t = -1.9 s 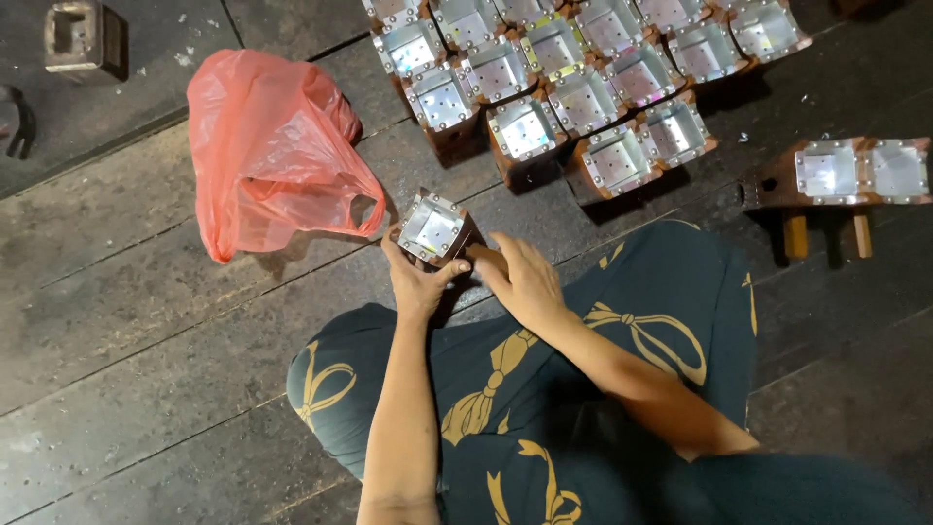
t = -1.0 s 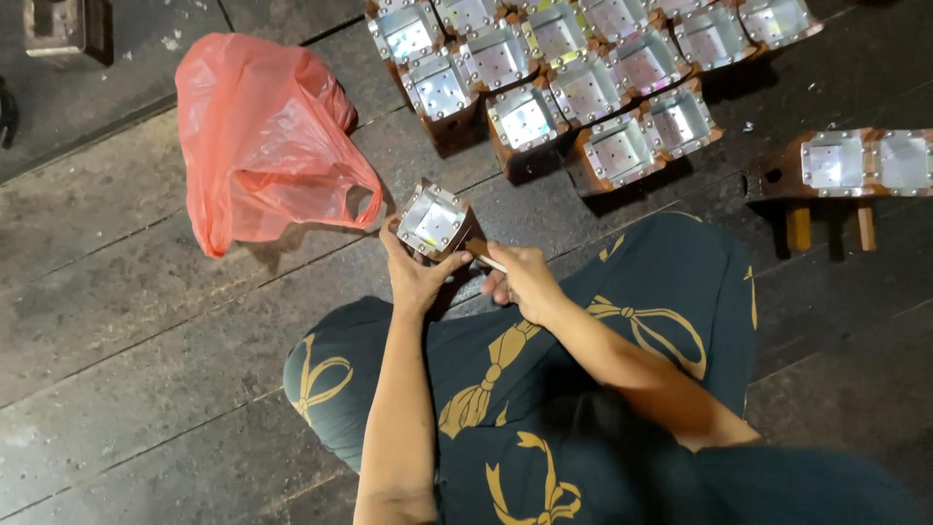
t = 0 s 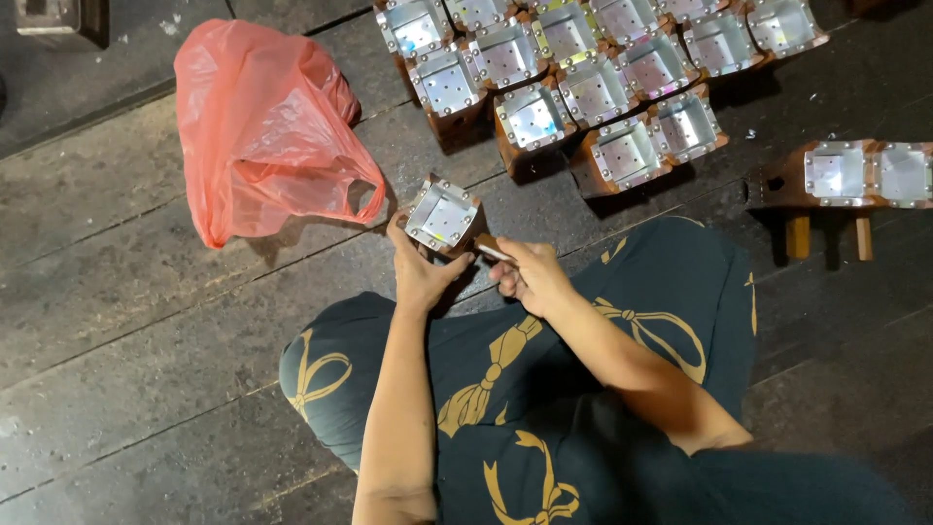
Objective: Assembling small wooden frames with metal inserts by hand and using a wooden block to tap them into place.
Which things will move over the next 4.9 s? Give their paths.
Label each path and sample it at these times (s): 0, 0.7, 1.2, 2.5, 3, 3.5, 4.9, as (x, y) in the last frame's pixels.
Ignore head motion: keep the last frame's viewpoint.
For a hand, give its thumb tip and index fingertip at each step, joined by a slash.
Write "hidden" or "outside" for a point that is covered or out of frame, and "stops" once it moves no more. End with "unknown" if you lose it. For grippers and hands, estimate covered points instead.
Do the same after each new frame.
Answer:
right hand: (498, 240)/(494, 252) (499, 236)/(491, 255) (500, 241)/(498, 259) (496, 244)/(481, 263) (486, 250)/(487, 260) (490, 264)/(489, 244) (500, 252)/(499, 261)

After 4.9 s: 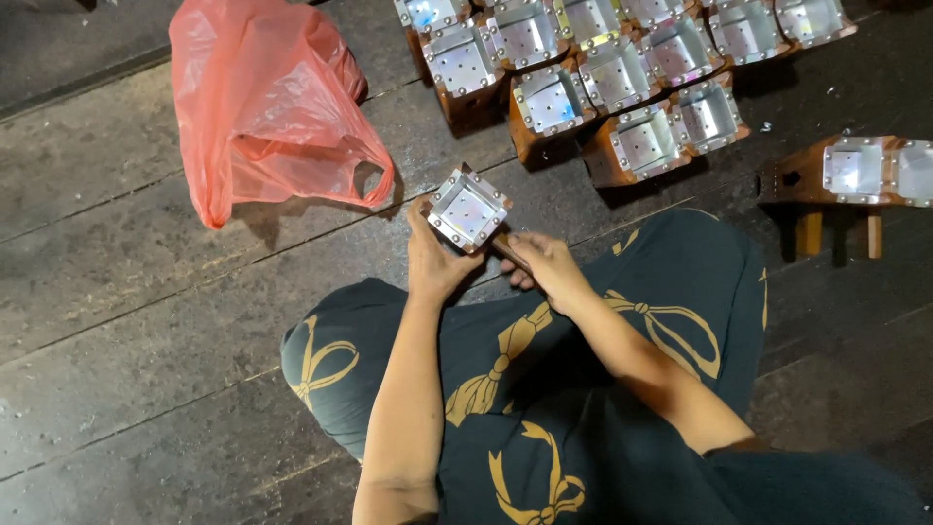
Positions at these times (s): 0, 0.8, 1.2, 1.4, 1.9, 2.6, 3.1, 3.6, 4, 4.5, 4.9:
wooden handle peg: (512, 252) (537, 257) (526, 254) (523, 253) (513, 245) (502, 246) (503, 244) (502, 242) (512, 250) stops
right hand: (511, 242)/(509, 251) (516, 275)/(523, 244) (530, 250)/(518, 248) (516, 263)/(522, 239) (534, 237)/(523, 246) (504, 242)/(498, 262) (504, 254)/(508, 249) (508, 240)/(498, 256) (518, 238)/(506, 250) (512, 242)/(509, 251) (508, 244)/(504, 247)

